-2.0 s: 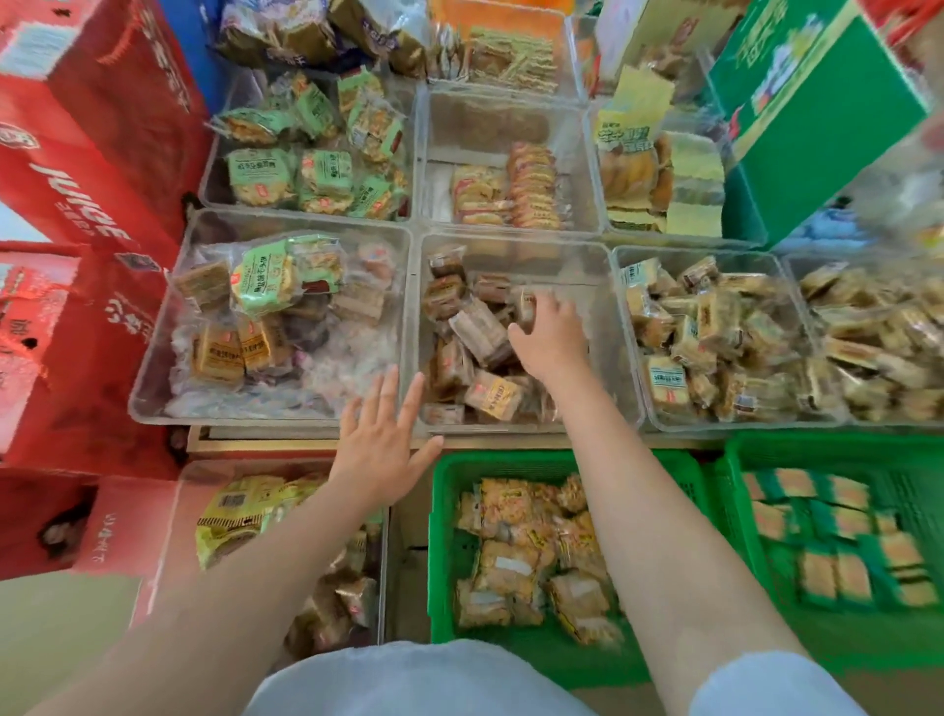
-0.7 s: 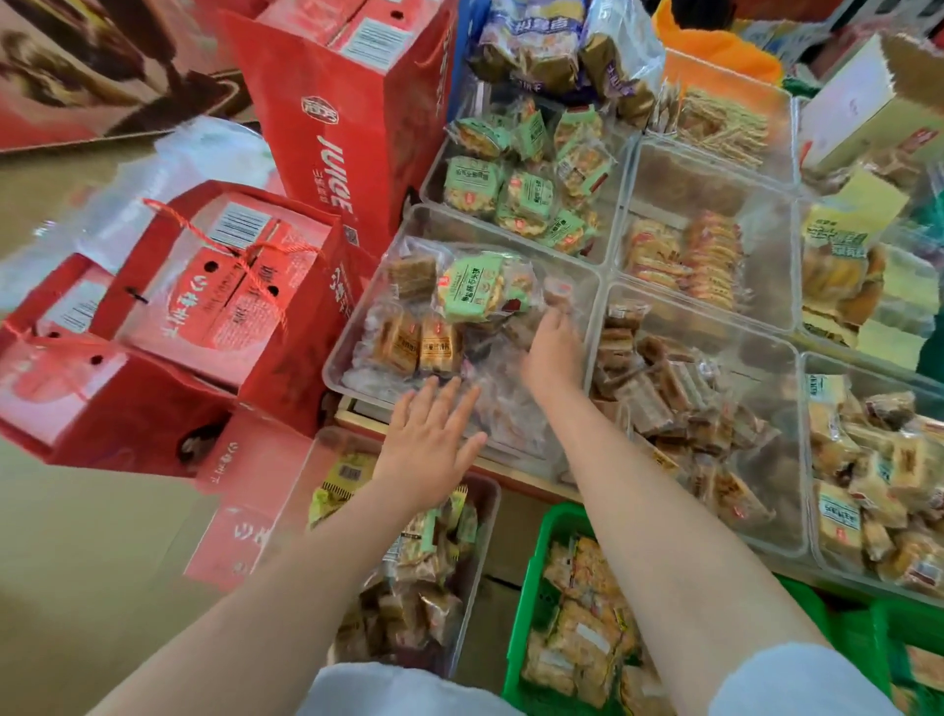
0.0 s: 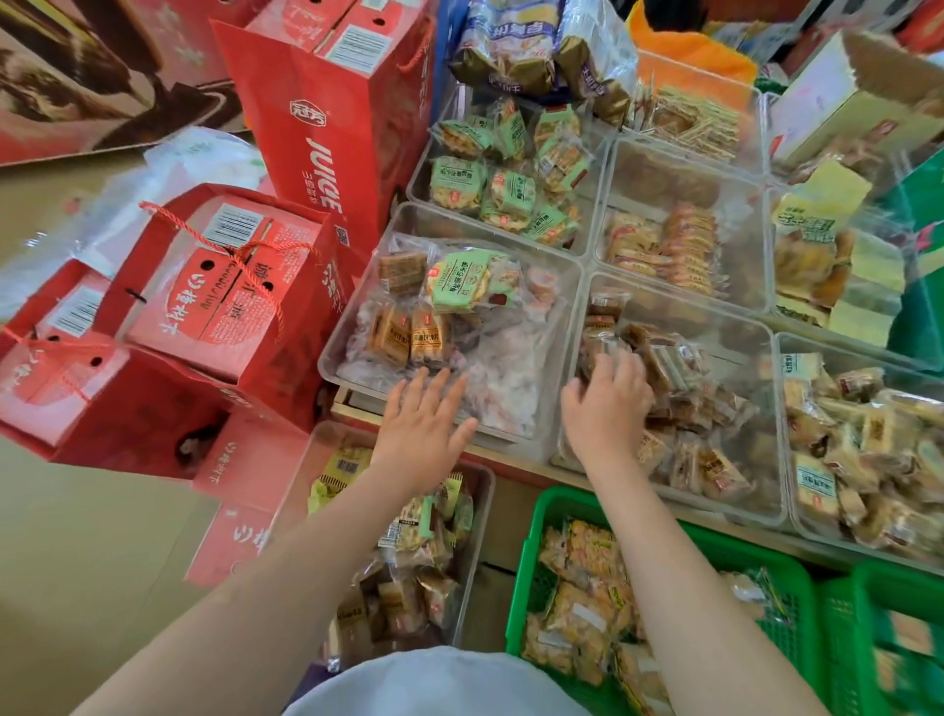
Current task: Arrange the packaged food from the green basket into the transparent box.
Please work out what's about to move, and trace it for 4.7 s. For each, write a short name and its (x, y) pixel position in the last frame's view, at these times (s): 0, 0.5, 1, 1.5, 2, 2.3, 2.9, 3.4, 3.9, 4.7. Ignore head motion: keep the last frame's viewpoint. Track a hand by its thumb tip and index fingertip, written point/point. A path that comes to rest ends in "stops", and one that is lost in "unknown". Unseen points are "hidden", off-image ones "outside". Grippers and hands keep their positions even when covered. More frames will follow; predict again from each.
brown wrapped cake: (428, 335) (434, 330) (430, 328) (478, 363) (685, 369) (719, 405) stops
brown wrapped cake: (389, 334) (389, 334) (389, 334) (389, 334) (389, 334) (389, 334) (401, 326) (502, 401) (669, 418) (670, 423)
green-label snack packet: (459, 278) (459, 278) (459, 278) (459, 278) (459, 278) (459, 278) (459, 278) (459, 278) (459, 278) (490, 348)
left hand: (472, 413)/(459, 370) (466, 367)/(454, 335) (452, 358)/(441, 339) (467, 387)/(451, 355) (514, 431)/(510, 433) (496, 415)/(494, 409) (400, 347)/(391, 307) (496, 369)/(495, 328) (504, 432)/(504, 425) (474, 349)/(450, 305)
right hand: (578, 377)/(601, 356) (521, 392)/(537, 371) (524, 393)/(535, 382) (526, 384)/(505, 395) (675, 399)/(655, 413) (559, 390)/(558, 386) (520, 391)/(536, 368) (488, 427)/(525, 354) (666, 445)/(674, 433) (522, 396)/(530, 383)

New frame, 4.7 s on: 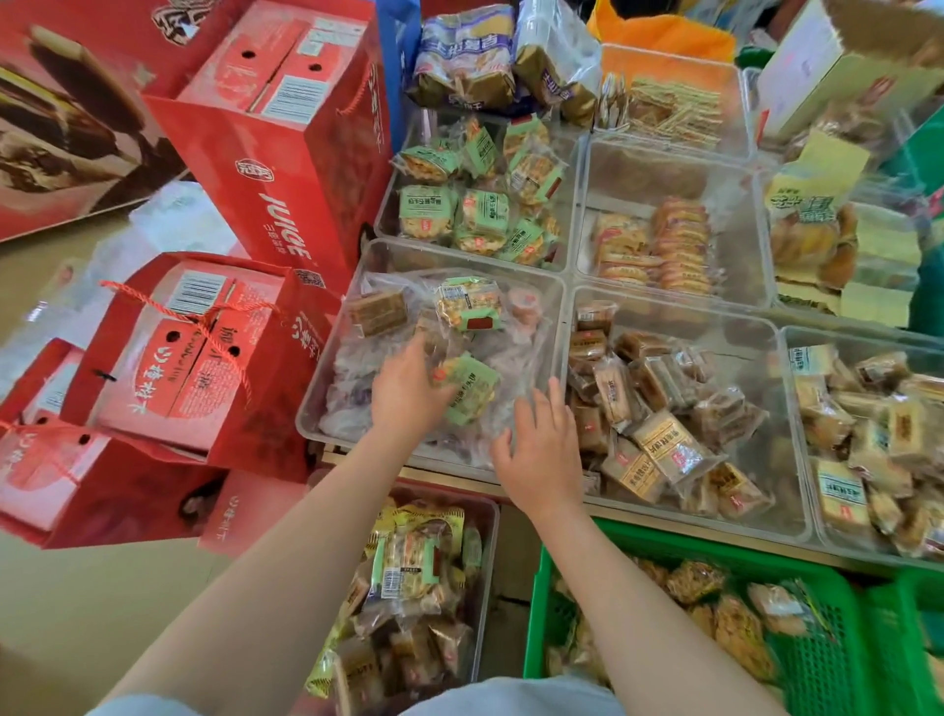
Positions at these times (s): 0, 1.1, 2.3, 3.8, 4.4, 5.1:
green-label snack packet: (468, 387) (522, 268) (527, 234) stops
green-label snack packet: (469, 303) (469, 303) (459, 309) (495, 190) stops
brown wrapped cake: (431, 334) (431, 334) (431, 334) (424, 337) (672, 343) (650, 363)
left hand: (455, 385)/(427, 342) (426, 381)/(404, 362) (423, 392)/(404, 358) (422, 394)/(409, 374) (465, 423)/(444, 392) (414, 449)/(401, 413)
right hand: (510, 431)/(519, 414) (510, 288)/(543, 274) (449, 326)/(453, 289) (420, 354)/(418, 310) (661, 363)/(693, 340) (471, 333)/(471, 309)

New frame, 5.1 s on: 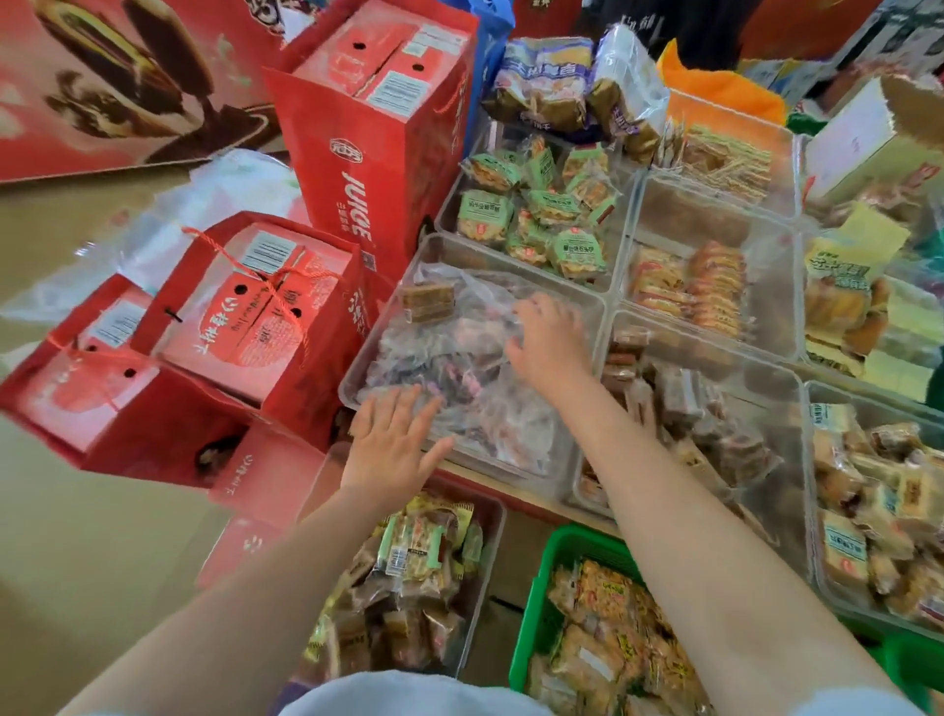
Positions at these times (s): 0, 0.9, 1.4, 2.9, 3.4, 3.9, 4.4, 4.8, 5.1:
brown wrapped cake: (428, 301) (550, 421) (806, 508) hidden hidden hidden hidden hidden hidden
green-label snack packet: (411, 545) (411, 545) hidden (397, 536) (420, 553) (436, 558) (588, 380) (569, 252) (548, 242)
left hand: (449, 433)/(435, 400) (447, 434)/(430, 392) (609, 556)/(606, 475) (329, 590)/(338, 572) (346, 570)/(353, 555) (406, 543)/(393, 522) (505, 376)/(488, 355) (473, 374)/(456, 364) (474, 372)/(458, 367)
right hand: (515, 336)/(517, 313) (564, 400)/(536, 405) (793, 520)/(836, 488) (387, 581)/(406, 506) (416, 596)/(444, 528) (450, 554)/(465, 523) (580, 402)/(578, 400) (571, 262)/(563, 269) (552, 274)/(550, 278)

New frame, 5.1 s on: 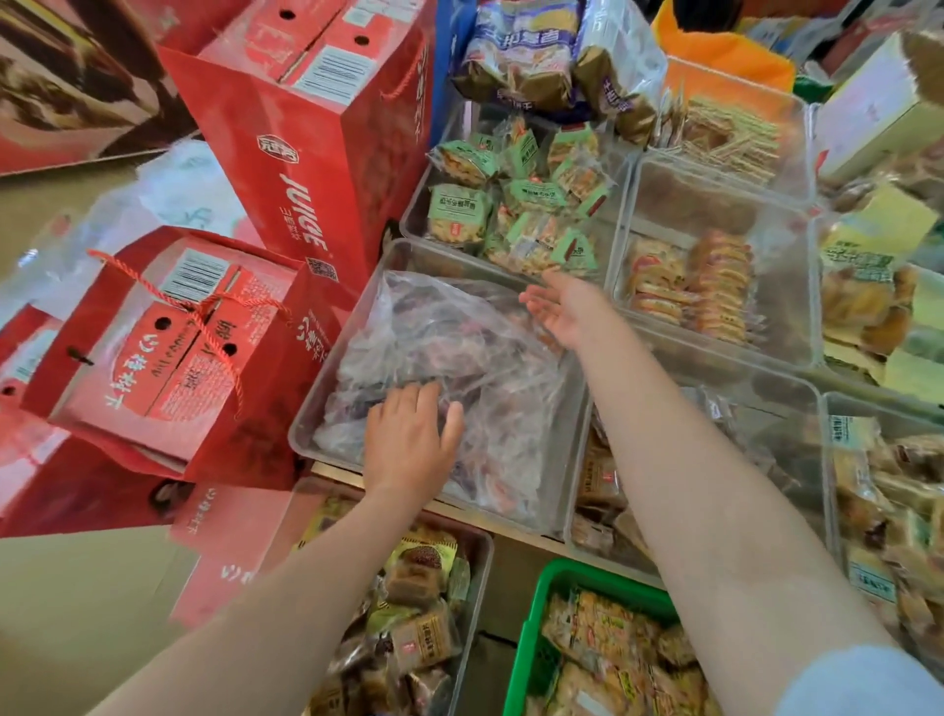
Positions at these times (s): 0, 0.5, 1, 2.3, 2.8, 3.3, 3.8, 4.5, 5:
brown wrapped cake: hidden hidden (349, 609) (607, 503) stops
brown wrapped cake: (423, 641) (423, 641) (423, 641) (423, 641) (431, 639) (478, 632) (620, 437) (605, 429) (605, 429)
left hand: (450, 404)/(434, 393) (415, 461)/(406, 430) (359, 634)/(340, 596) (440, 582)/(439, 506) (418, 665)/(408, 614) (477, 666)/(480, 569) (485, 587)/(480, 497) (403, 570)/(398, 512) outside/(313, 656)
right hand: (539, 281)/(537, 284) (454, 525)/(433, 539) (414, 634)/(400, 649) (614, 528)/(653, 510) (473, 702)/(482, 657) (470, 669)/(495, 585) (567, 489)/(601, 433) (502, 563)/(496, 531) (379, 696)/(399, 649)

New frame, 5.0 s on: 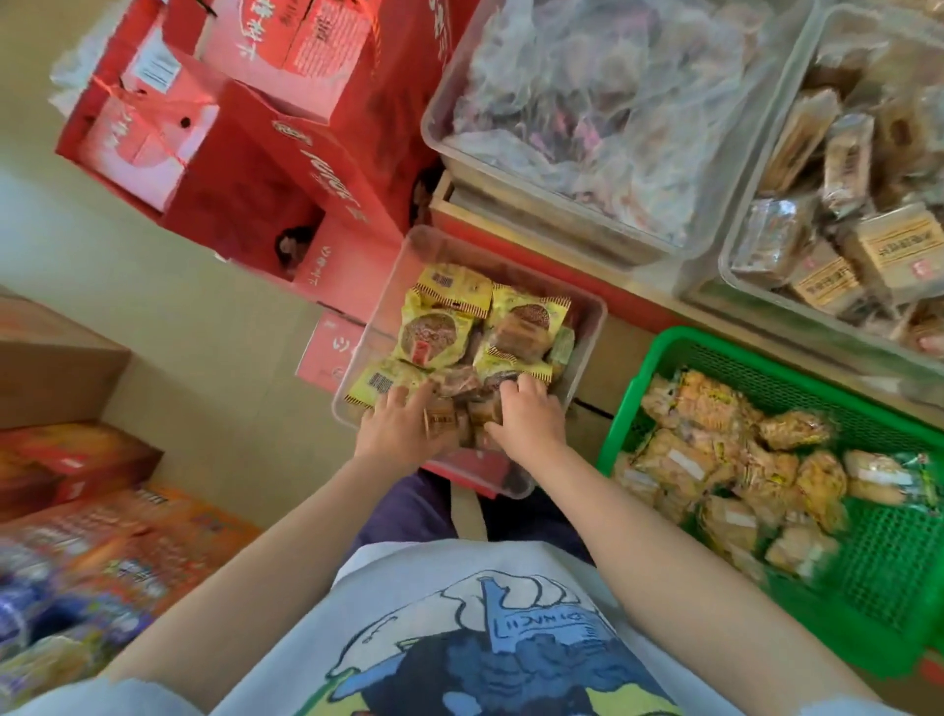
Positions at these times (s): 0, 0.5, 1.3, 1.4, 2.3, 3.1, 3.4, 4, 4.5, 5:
brown wrapped cake: (438, 418) (565, 349) outside outside hidden hidden hidden hidden hidden hidden
brown wrapped cake: (482, 418) hidden hidden hidden (509, 406) outside outside stops
brown wrapped cake: hidden hidden hidden hidden hidden hidden hidden hidden (439, 419) (550, 330)
left hand: (454, 436)/(429, 382) (533, 320)/(534, 322) (789, 290)/(779, 205) (782, 297)/(772, 213) (485, 364)/(484, 312) (787, 291)/(772, 213) (778, 291)/(775, 211) (551, 313)/(542, 297) (444, 430)/(423, 381) (524, 292)/(525, 283)
right hand: (487, 418)/(504, 389) (577, 325)/(562, 321) outside outside (528, 409)/(535, 391) outside outside (612, 356)/(603, 361) (504, 408)/(501, 415) (550, 341)/(553, 332)

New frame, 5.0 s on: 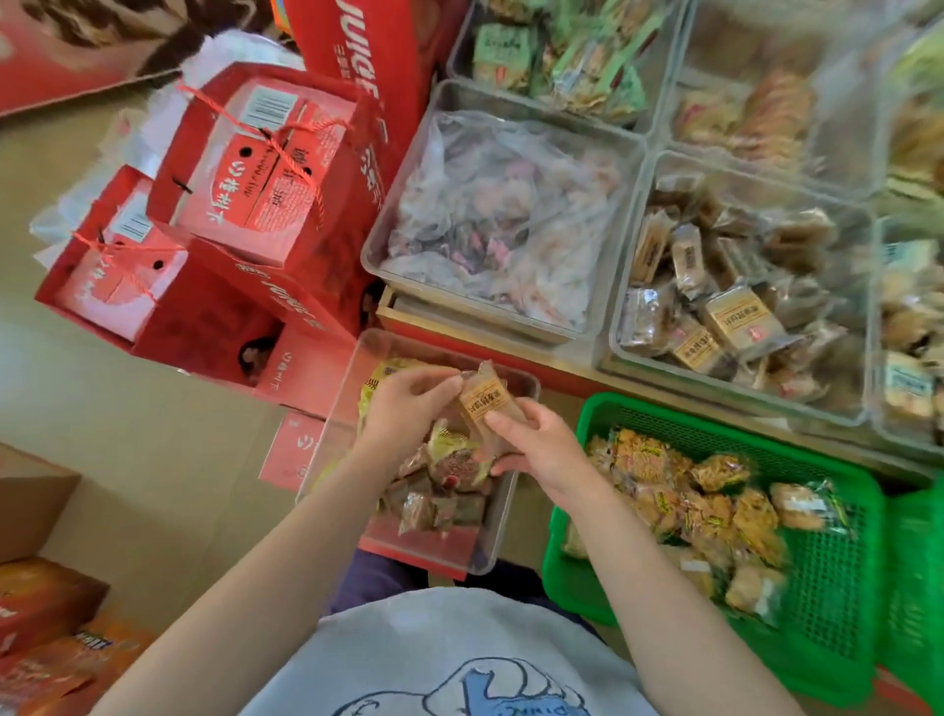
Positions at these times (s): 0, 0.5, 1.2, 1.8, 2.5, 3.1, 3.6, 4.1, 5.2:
brown wrapped cake: (491, 406) (777, 230) (782, 242) stops
brown wrapped cake: (475, 413) (475, 413) (475, 413) (481, 423) (769, 344) (840, 304) hidden hidden hidden
brown wrapped cake: (423, 511) (423, 511) (423, 511) (423, 511) hidden hidden hidden (417, 499) (631, 368)
left hand: (458, 379)/(459, 371) (605, 376)/(610, 303) (429, 442)/(423, 433) (474, 435)/(464, 413) (654, 325)/(640, 273) (674, 357)/(640, 286) (581, 407)/(589, 356) (386, 509)/(381, 484) (648, 332)/(604, 307)
right hand: (486, 417)/(490, 409) (799, 247)/(777, 259) (512, 453)/(509, 456) (506, 474)/(503, 473) (765, 350)/(805, 329) (852, 304)/(876, 295) (605, 421)/(597, 427) (436, 514)/(441, 491) (633, 396)/(664, 335)

